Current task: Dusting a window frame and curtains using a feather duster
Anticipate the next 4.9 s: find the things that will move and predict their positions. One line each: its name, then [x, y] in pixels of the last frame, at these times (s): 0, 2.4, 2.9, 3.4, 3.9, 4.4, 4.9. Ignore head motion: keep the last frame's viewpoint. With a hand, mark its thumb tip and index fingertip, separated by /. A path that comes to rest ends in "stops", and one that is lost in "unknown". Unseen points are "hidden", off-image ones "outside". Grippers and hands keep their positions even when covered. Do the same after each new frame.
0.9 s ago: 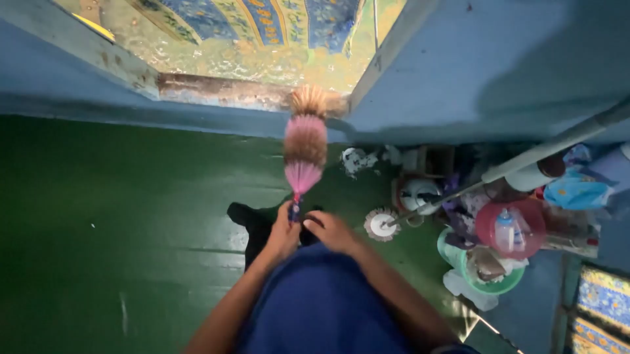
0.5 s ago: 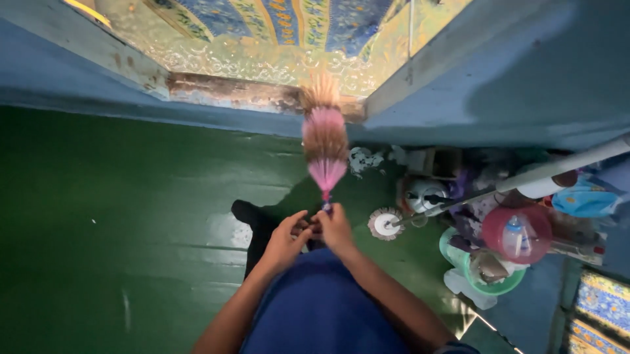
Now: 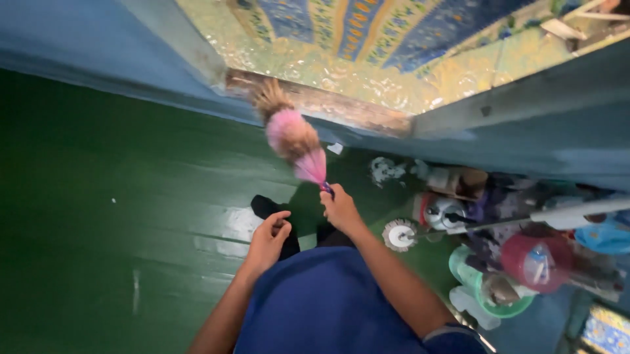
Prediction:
pink and brown feather duster: [296, 141] hidden hidden hidden hidden hidden outside

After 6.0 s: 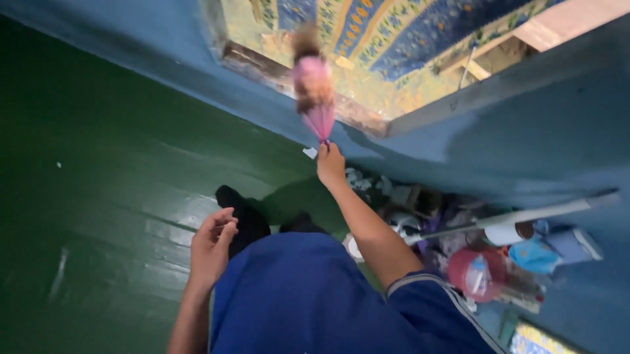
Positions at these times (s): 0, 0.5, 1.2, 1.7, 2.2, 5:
pink and brown feather duster: [314, 90] [388, 138] [444, 133] [465, 131] [506, 113] outside
left hand: [231, 224]/[231, 210] [272, 218]/[274, 205] [309, 226]/[310, 214] [300, 230]/[302, 217] [292, 235]/[295, 222] [260, 202]/[269, 196]
right hand: [321, 147]/[323, 149] [377, 197]/[373, 203] [420, 204]/[408, 205] [433, 203]/[420, 203] [457, 189]/[440, 190] [553, 60]/[536, 59]

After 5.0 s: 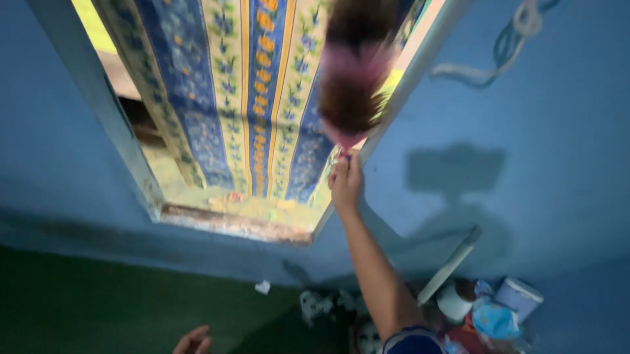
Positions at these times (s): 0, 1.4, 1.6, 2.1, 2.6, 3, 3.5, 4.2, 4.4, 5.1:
pink and brown feather duster: [352, 90] [266, 232] [226, 245] [178, 226] [201, 225] [296, 241] [299, 242] [313, 232] [318, 227] [333, 211]
left hand: [192, 337]/[203, 328] [171, 352]/[171, 340] [175, 333]/[175, 323] [137, 319]/[139, 309] [130, 311]/[133, 300] [176, 302]/[179, 292] [217, 310]/[218, 300] [227, 315]/[227, 303] [225, 315]/[225, 304] [220, 320]/[220, 308]
right hand: [344, 157]/[339, 159] [285, 270]/[289, 271] [262, 268]/[268, 266] [212, 253]/[220, 250] [228, 257]/[237, 257] [298, 285]/[302, 290] [307, 288]/[310, 295] [319, 275]/[320, 281] [322, 276]/[325, 282] [329, 268]/[320, 272]

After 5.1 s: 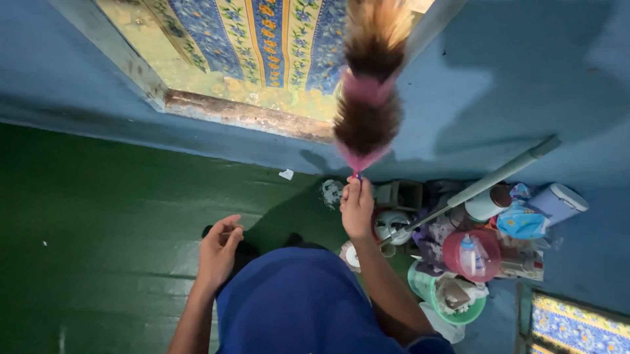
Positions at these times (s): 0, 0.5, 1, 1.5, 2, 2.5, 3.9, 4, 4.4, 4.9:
pink and brown feather duster: [368, 110] [374, 109] [361, 100] [332, 82] [228, 40] [184, 48] [287, 112] [297, 109] [299, 86] [286, 69]
left hand: [238, 230]/[238, 217] [235, 233]/[237, 221] [231, 231]/[234, 219] [229, 227]/[229, 214] [194, 228]/[193, 216] [154, 251]/[151, 239] [177, 237]/[177, 224] [186, 238]/[185, 225] [222, 244]/[223, 232] [240, 231]/[241, 219]
right hand: [358, 180]/[347, 182] [354, 178]/[344, 182] [345, 171]/[337, 175] [330, 155]/[323, 167] [271, 112]/[278, 112] [243, 96]/[253, 97] [313, 151]/[316, 155] [315, 154]/[318, 159] [334, 152]/[334, 147] [338, 143]/[335, 137]

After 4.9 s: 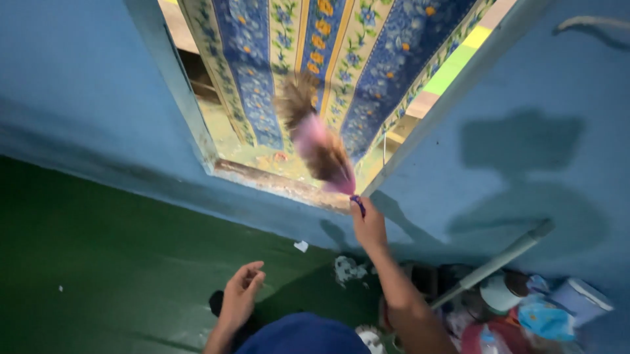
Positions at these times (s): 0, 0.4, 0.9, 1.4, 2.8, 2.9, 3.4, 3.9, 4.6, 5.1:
pink and brown feather duster: [318, 146] [279, 112] outside outside hidden outside outside [413, 22] [278, 140] [346, 174]
left hand: [261, 274]/[263, 264] [239, 277]/[243, 268] [210, 269]/[212, 262] [196, 248]/[197, 237] unknown
right hand: [353, 204]/[352, 200] [317, 173]/[318, 178] [324, 57]/[330, 57] outside/[321, 2] outside outside outside/[285, 6] [340, 57]/[334, 64] [305, 151]/[314, 156] [342, 196]/[337, 201]

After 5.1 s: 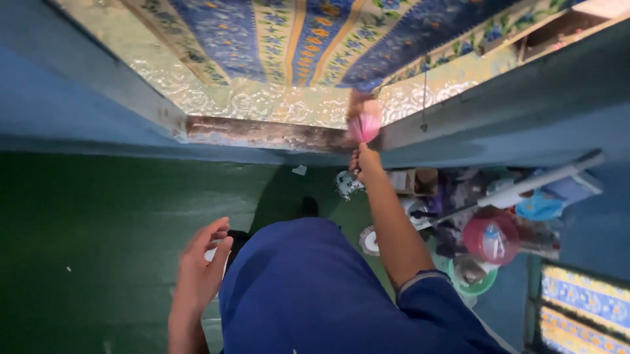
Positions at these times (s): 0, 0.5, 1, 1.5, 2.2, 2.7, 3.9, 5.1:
pink and brown feather duster: [363, 116] [265, 123] [279, 85] [354, 97] [282, 92] [186, 125] [197, 123] [212, 138]
left hand: [226, 239]/[229, 221] [214, 242]/[216, 222] [216, 243]/[218, 223] [231, 236]/[232, 217] [224, 238]/[225, 220] [213, 251]/[211, 232] [204, 269]/[206, 247] [209, 270]/[209, 247]
right hand: [361, 144]/[356, 153] [298, 159]/[299, 173] [335, 135]/[339, 152] [353, 155]/[346, 170] [319, 143]/[328, 162] [243, 179]/[251, 200] [251, 174]/[261, 198] [259, 183]/[270, 206]

